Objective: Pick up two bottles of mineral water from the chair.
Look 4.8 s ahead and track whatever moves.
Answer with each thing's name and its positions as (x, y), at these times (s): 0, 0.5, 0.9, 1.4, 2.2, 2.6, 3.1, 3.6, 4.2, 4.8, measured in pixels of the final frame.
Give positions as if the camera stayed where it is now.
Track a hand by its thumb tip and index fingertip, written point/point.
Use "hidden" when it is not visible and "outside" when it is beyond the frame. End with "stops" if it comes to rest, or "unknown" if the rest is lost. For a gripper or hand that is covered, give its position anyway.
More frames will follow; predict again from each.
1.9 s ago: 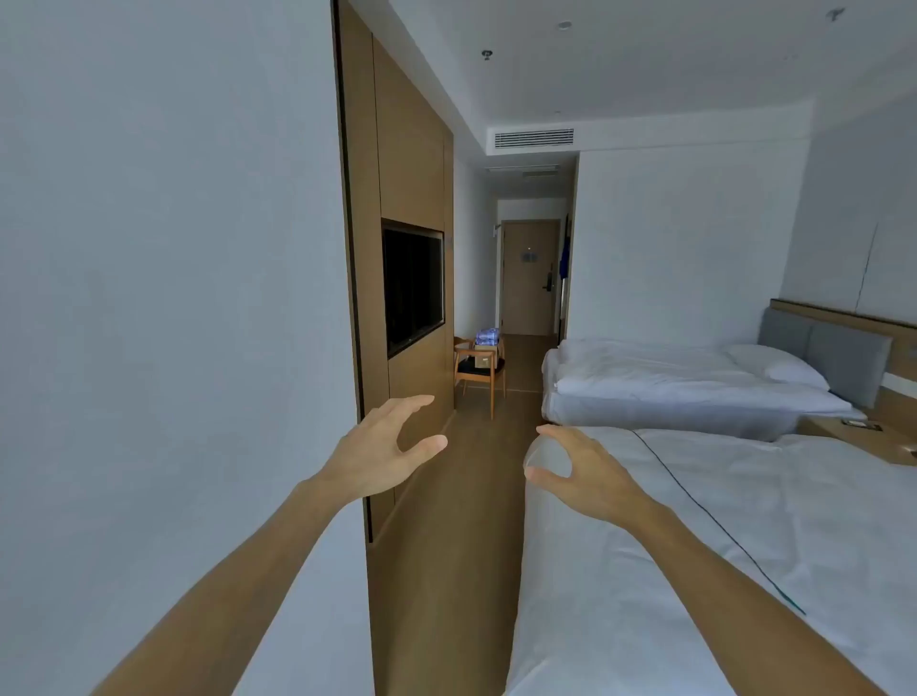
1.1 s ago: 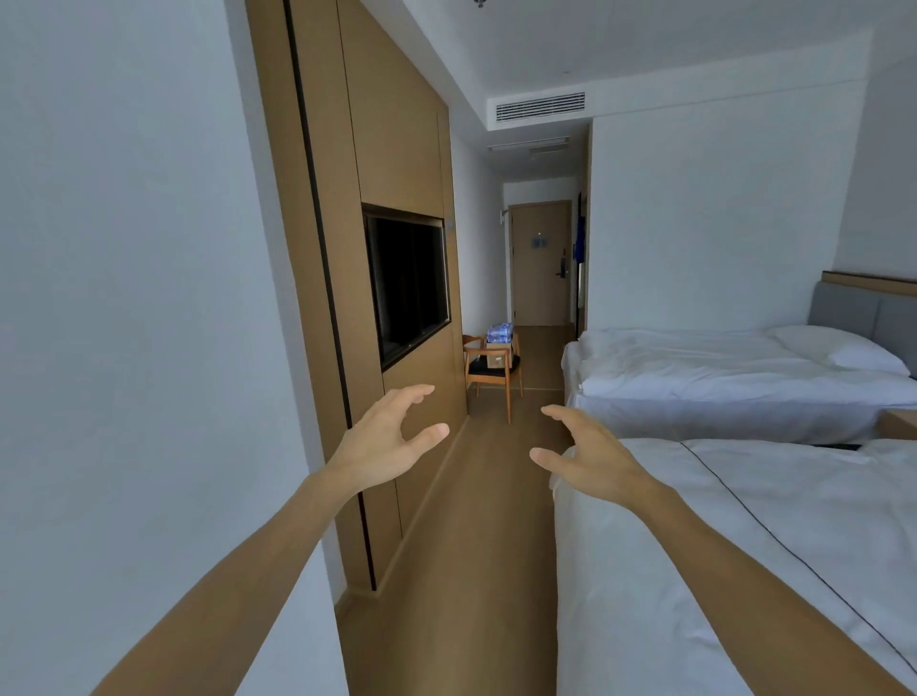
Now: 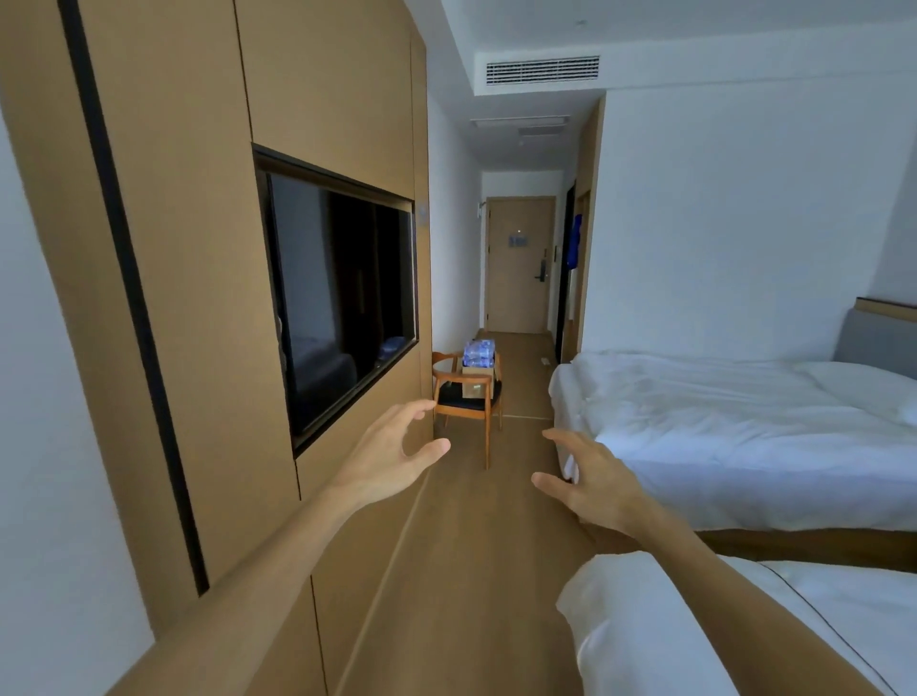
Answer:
left hand: (448, 440)/(437, 398) (475, 361)/(468, 340) (483, 329)/(477, 315) (487, 312)/(484, 305) (509, 306)/(505, 301) (507, 307)/(504, 303) (499, 305)/(496, 302) (487, 310)/(484, 307) (464, 331)/(462, 333) (468, 349)/(467, 355)
right hand: (533, 472)/(544, 430) (523, 383)/(529, 361) (523, 351)/(527, 336) (516, 333)/(522, 323) (526, 319)/(529, 313) (524, 316)/(525, 312) (512, 313)/(512, 311) (501, 318)/(498, 316) (480, 326)/(477, 328) (468, 339)/(465, 342)

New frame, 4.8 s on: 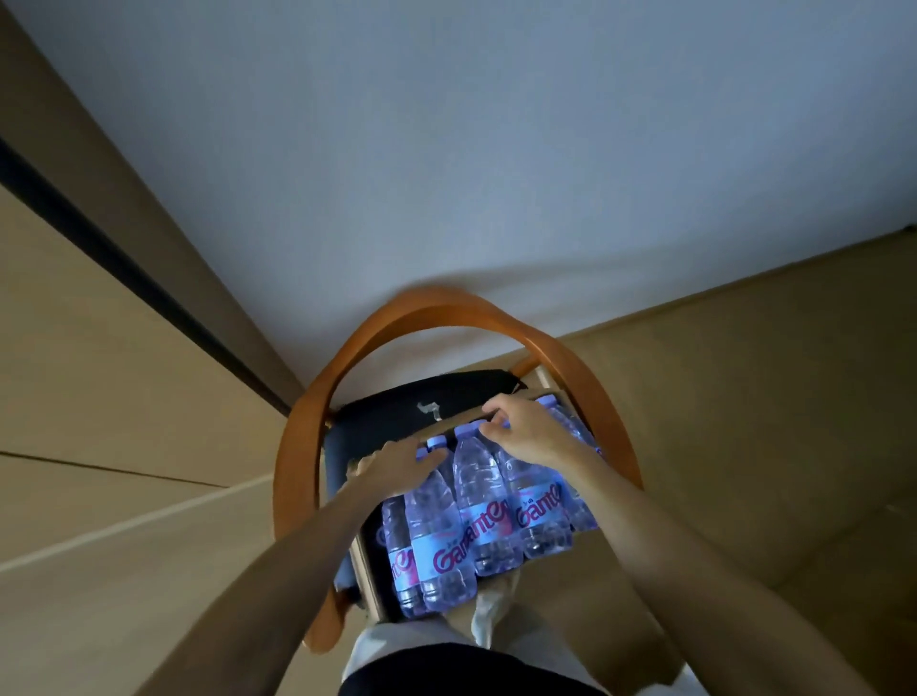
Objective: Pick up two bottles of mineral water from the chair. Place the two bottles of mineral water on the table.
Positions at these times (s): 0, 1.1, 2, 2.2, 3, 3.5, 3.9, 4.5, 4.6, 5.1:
clear water bottle with blue label: (438, 534) (433, 576) outside hidden hidden hidden hidden hidden hidden hidden
clear water bottle with blue label: (484, 502) (483, 508) outside hidden hidden hidden hidden hidden hidden hidden
left hand: (446, 449)/(427, 459) (406, 515)/(398, 531) unknown
right hand: (481, 423)/(484, 410) (455, 447)/(472, 449) outside unknown

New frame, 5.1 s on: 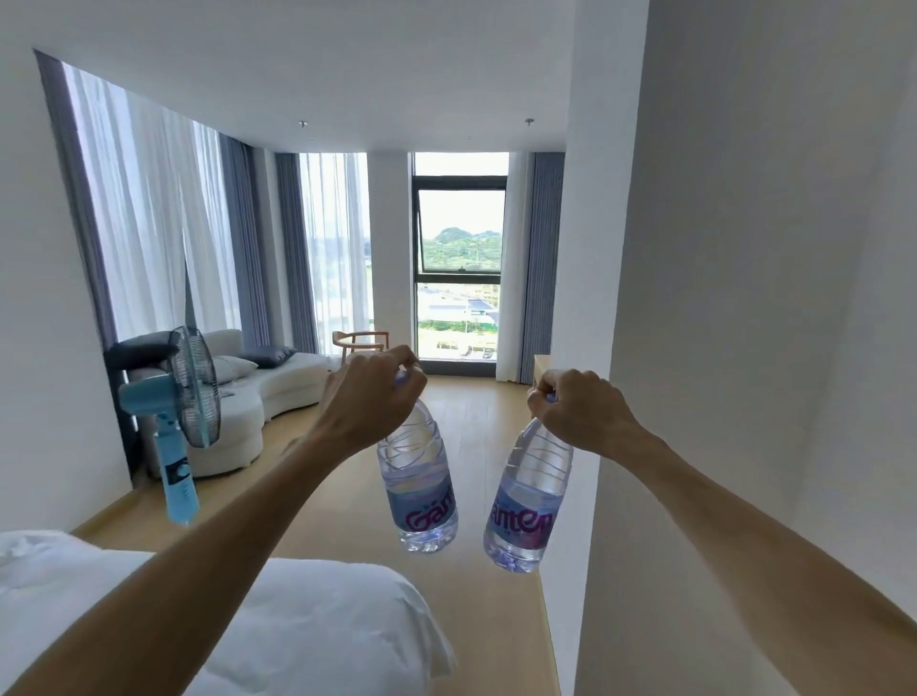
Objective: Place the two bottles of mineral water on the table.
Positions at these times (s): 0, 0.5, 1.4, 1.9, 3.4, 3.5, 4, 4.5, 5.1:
clear water bottle with blue label: (415, 471) (423, 382) (441, 327) (442, 311) (491, 294) (497, 294) (529, 295) (558, 301) (578, 313)
clear water bottle with blue label: (529, 489) (491, 399) (480, 342) (476, 325) (511, 304) (516, 303) (547, 306) (569, 309) (581, 316)
left hand: (418, 362)/(413, 371) (422, 318)/(421, 324) (440, 290)/(439, 294) (442, 282)/(442, 286) (492, 278)/(492, 280) (498, 278)/(498, 281) (532, 281)/(532, 284) (565, 290)/(565, 292) (589, 306)/(588, 308)
right hand: (532, 393)/(539, 405) (494, 337)/(499, 343) (478, 305)/(481, 309) (477, 296)/(479, 299) (516, 286)/(517, 289) (522, 287)/(523, 289) (554, 291)/(554, 294) (580, 297)/(579, 300) (593, 310)/(592, 311)

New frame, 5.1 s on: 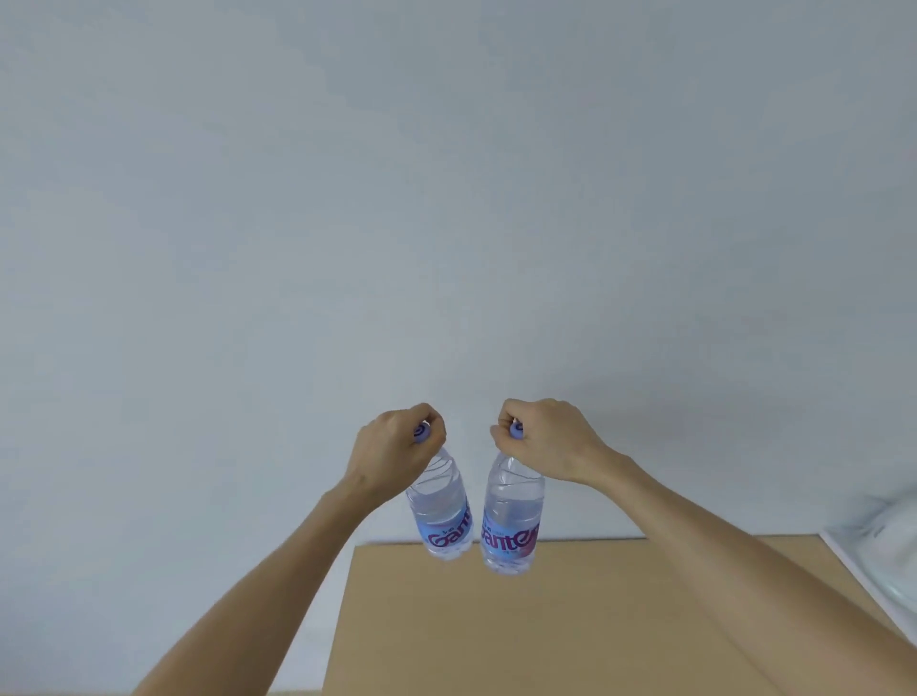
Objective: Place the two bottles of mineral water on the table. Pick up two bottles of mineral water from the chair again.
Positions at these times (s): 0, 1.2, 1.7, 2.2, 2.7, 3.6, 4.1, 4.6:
clear water bottle with blue label: (438, 498) (449, 529) (445, 524) (440, 518) (444, 514) hidden hidden hidden
clear water bottle with blue label: (513, 504) (490, 529) (488, 528) (480, 522) (481, 518) hidden hidden hidden
left hand: (430, 425)/(433, 437) (454, 491)/(447, 492) (452, 537)/(432, 497) (445, 527)/(426, 493) (442, 481)/(445, 464) outside unknown
right hand: (500, 429)/(513, 437) (469, 498)/(486, 484) (495, 556)/(501, 518) (488, 546)/(495, 506) (505, 519)/(513, 498) outside unknown

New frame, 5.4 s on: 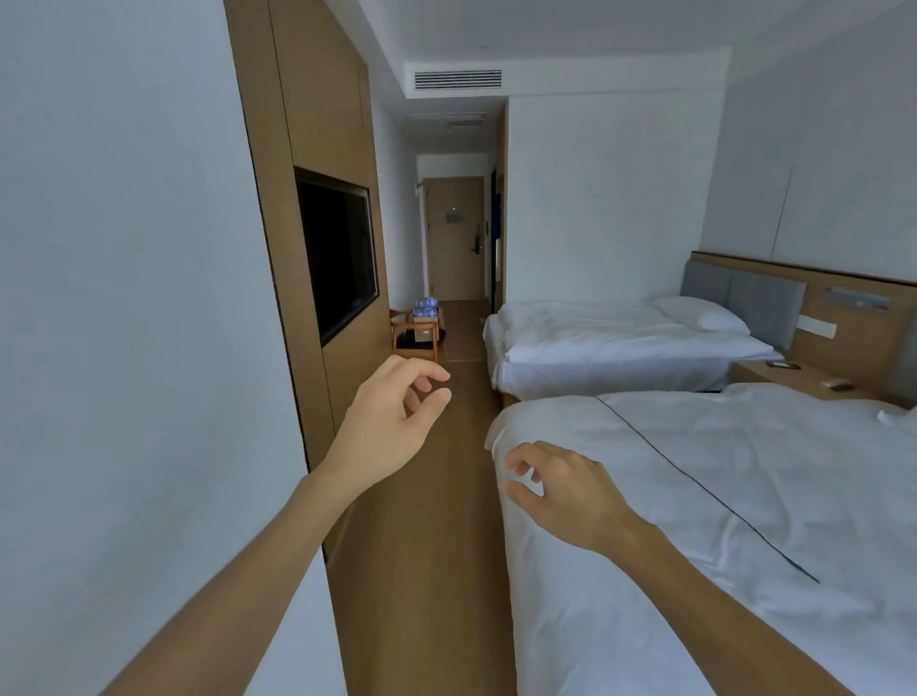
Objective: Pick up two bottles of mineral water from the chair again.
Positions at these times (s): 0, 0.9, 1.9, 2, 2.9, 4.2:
left hand: (445, 389)/(449, 377) (422, 283)/(423, 275) (436, 264)/(438, 259) (434, 264)/(435, 259) (443, 250)/(444, 247) (449, 252)/(449, 250)
right hand: (501, 481)/(505, 468) (445, 332)/(448, 327) (450, 291)/(451, 289) (448, 290)/(449, 288) (456, 271)/(458, 271) (459, 267)/(460, 267)

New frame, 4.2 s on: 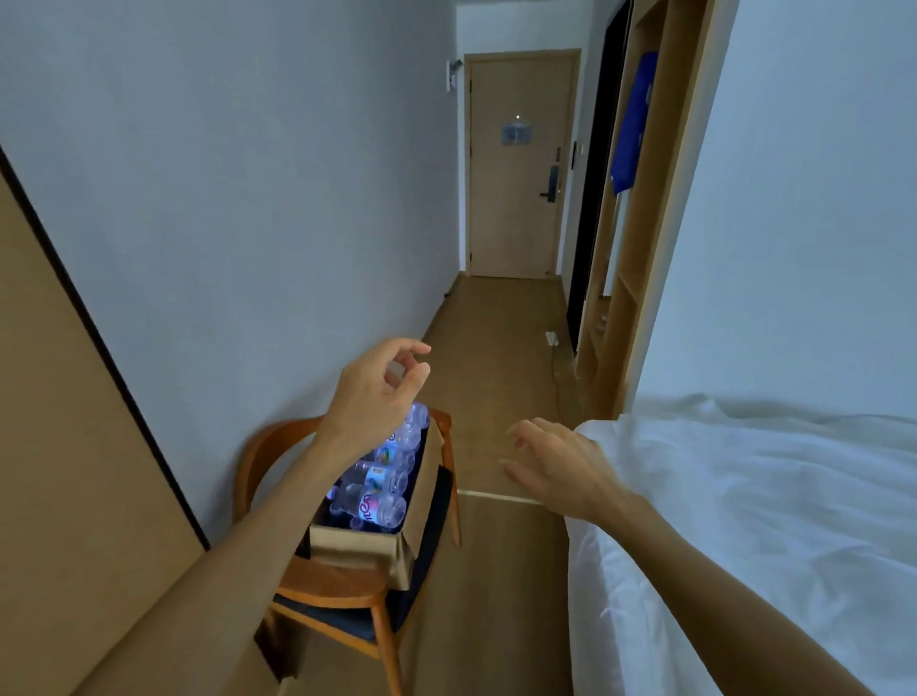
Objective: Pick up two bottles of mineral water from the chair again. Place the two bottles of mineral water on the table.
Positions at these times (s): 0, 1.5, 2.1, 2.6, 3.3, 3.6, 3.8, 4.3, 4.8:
clear water bottle with blue label: hidden (389, 429) (389, 429) (391, 438) (392, 438) (400, 433) (404, 418) (363, 379) (350, 352)
clear water bottle with blue label: hidden (396, 414) (396, 414) (399, 410) (403, 416) (407, 411) (406, 397) (360, 368) (301, 326)
left hand: (424, 365)/(432, 351) (334, 368)/(335, 366) (342, 405)/(342, 406) (361, 411)/(357, 420) (350, 426)/(354, 433) (362, 417)/(366, 430) (373, 404)/(377, 412) (337, 366)/(334, 377) (272, 298)/(301, 328)
right hand: (495, 463)/(505, 443) (379, 372)/(380, 372) (356, 404)/(363, 409) (360, 397)/(365, 402) (369, 406)/(380, 406) (372, 401)/(379, 402) (374, 393)/(381, 387) (323, 367)/(330, 363) (219, 318)/(232, 317)

